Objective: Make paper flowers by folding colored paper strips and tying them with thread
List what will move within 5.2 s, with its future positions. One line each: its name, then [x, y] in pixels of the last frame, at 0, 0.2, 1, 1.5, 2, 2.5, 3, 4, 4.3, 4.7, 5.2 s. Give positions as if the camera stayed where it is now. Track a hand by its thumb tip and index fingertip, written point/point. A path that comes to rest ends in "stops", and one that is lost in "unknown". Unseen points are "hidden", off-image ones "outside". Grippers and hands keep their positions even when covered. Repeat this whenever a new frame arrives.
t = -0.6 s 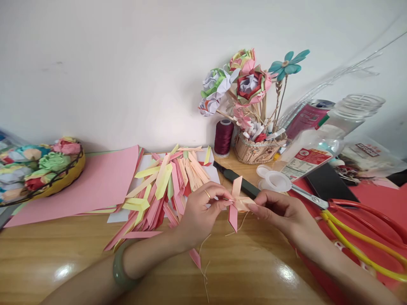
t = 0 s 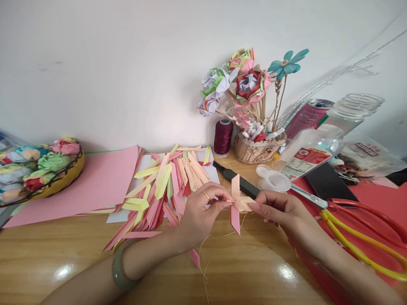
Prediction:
peach and pink folded paper flower tied with thread: [239, 204] [236, 198] [241, 218] [241, 214] [243, 215] [244, 217] [242, 226] [242, 227] [242, 225] [243, 226] [245, 227]
left hand: [226, 199]/[231, 203] [224, 194]/[224, 195] [242, 212]/[238, 204] [241, 211]/[240, 209] [239, 214]/[242, 215] [244, 217]/[243, 214] [242, 215]/[238, 207] [233, 213]/[241, 216] [242, 206]/[244, 205] [246, 213]/[241, 213] [249, 215]/[239, 217]
right hand: [248, 205]/[261, 218] [260, 195]/[269, 213] [249, 213]/[244, 207] [253, 218]/[251, 214] [254, 219]/[247, 218] [250, 217]/[253, 220] [243, 215]/[247, 214] [250, 219]/[246, 220] [253, 220]/[250, 224] [255, 222]/[245, 218] [256, 231]/[245, 220]

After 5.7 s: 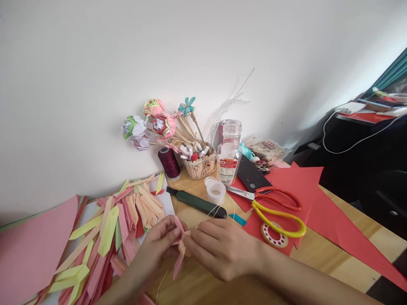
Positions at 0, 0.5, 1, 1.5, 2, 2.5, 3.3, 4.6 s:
peach and pink folded paper flower tied with thread: [181, 245] [186, 237] [187, 238] [186, 238] [185, 238] [170, 221] [170, 216] [175, 226]
left hand: [187, 228]/[183, 233] [182, 223]/[180, 229] [183, 224]/[182, 230] [182, 225]/[180, 230] [181, 223]/[180, 227] [163, 215]/[165, 216] [161, 224]/[165, 228] [160, 220]/[167, 220]
right hand: [191, 248]/[184, 238] [283, 151]/[281, 144] [238, 178]/[254, 167] [238, 177]/[254, 165] [255, 161]/[266, 154] [180, 214]/[177, 214] [172, 218]/[184, 228] [181, 215]/[185, 212]

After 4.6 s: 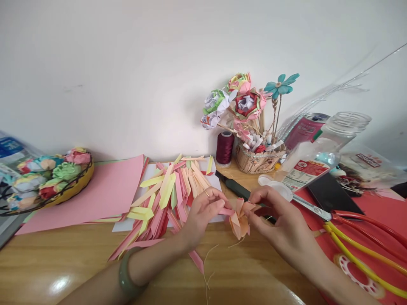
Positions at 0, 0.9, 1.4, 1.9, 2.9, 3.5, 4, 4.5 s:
peach and pink folded paper flower tied with thread: [239, 215] [231, 216] [230, 218] [230, 219] [242, 235] [236, 227] [236, 228] [236, 232]
left hand: [225, 204]/[228, 206] [234, 214]/[228, 208] [234, 212]/[228, 207] [236, 215]/[231, 212] [239, 220]/[229, 222] [237, 214]/[227, 213] [236, 216]/[230, 212] [239, 225]/[233, 217]
right hand: [247, 207]/[252, 206] [242, 214]/[237, 212] [240, 213]/[237, 211] [241, 212]/[241, 215] [249, 226]/[250, 230] [239, 216]/[240, 216] [237, 215]/[242, 218] [235, 223]/[240, 223]

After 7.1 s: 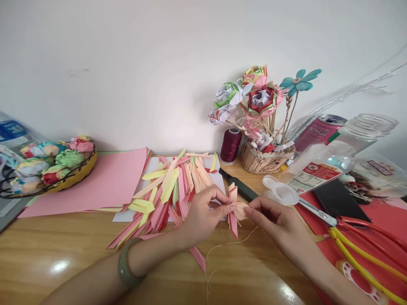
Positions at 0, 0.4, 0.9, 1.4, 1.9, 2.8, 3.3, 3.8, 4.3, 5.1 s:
peach and pink folded paper flower tied with thread: [237, 209] [236, 208] [239, 218] [237, 215] [239, 218] [240, 226] [237, 222] [238, 223] stops
left hand: [235, 205]/[229, 206] [235, 203]/[227, 205] [241, 217]/[238, 218] [237, 211]/[234, 211] [237, 213]/[238, 216] [226, 214]/[229, 215] [240, 213]/[238, 204] [242, 214]/[237, 207] [240, 213]/[240, 206] [246, 216]/[234, 212]
right hand: [245, 206]/[248, 220] [246, 205]/[248, 211] [241, 218]/[238, 217] [240, 217]/[237, 215] [241, 221]/[240, 217] [248, 207]/[241, 198] [244, 211]/[245, 209] [244, 212]/[242, 212] [246, 213]/[245, 214] [244, 213]/[244, 217]

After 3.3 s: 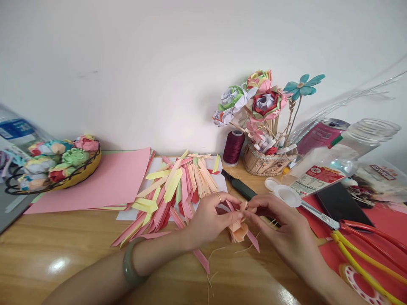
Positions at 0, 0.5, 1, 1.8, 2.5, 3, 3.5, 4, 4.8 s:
peach and pink folded paper flower tied with thread: [240, 223] [241, 224] [241, 225] [243, 227] [240, 230] [241, 240] stops
left hand: [243, 214]/[241, 206] [245, 215]/[240, 208] [243, 214]/[243, 207] [249, 217]/[237, 213] [245, 216]/[238, 211] [244, 225]/[238, 219] [242, 227]/[239, 221] [240, 222]/[238, 216] [243, 225]/[238, 219]
right hand: [247, 213]/[248, 211] [248, 213]/[245, 213] [249, 215]/[248, 215] [247, 214]/[247, 218] [244, 219]/[244, 218] [242, 228]/[244, 225] [242, 224]/[244, 225] [240, 220]/[243, 220] [240, 221]/[246, 224]

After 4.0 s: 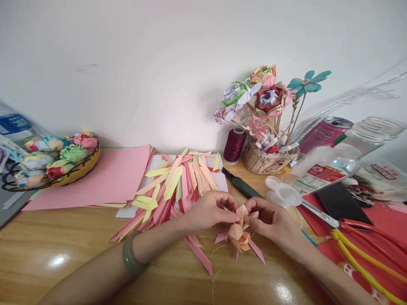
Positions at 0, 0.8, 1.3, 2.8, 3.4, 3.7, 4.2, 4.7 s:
peach and pink folded paper flower tied with thread: [240, 233] [240, 236] [239, 229] [240, 208] [240, 208] [241, 209] [249, 210] [245, 221]
left hand: [241, 220]/[239, 214] [243, 223]/[239, 217] [238, 215]/[238, 217] [237, 206]/[239, 205] [235, 200]/[236, 204] [235, 200]/[236, 204] [234, 196]/[231, 196] [243, 209]/[235, 205]
right hand: [241, 218]/[244, 219] [241, 219]/[246, 222] [245, 218]/[248, 221] [245, 207]/[253, 220] [248, 207]/[257, 219] [248, 209]/[257, 220] [270, 196]/[264, 192] [247, 209]/[240, 202]

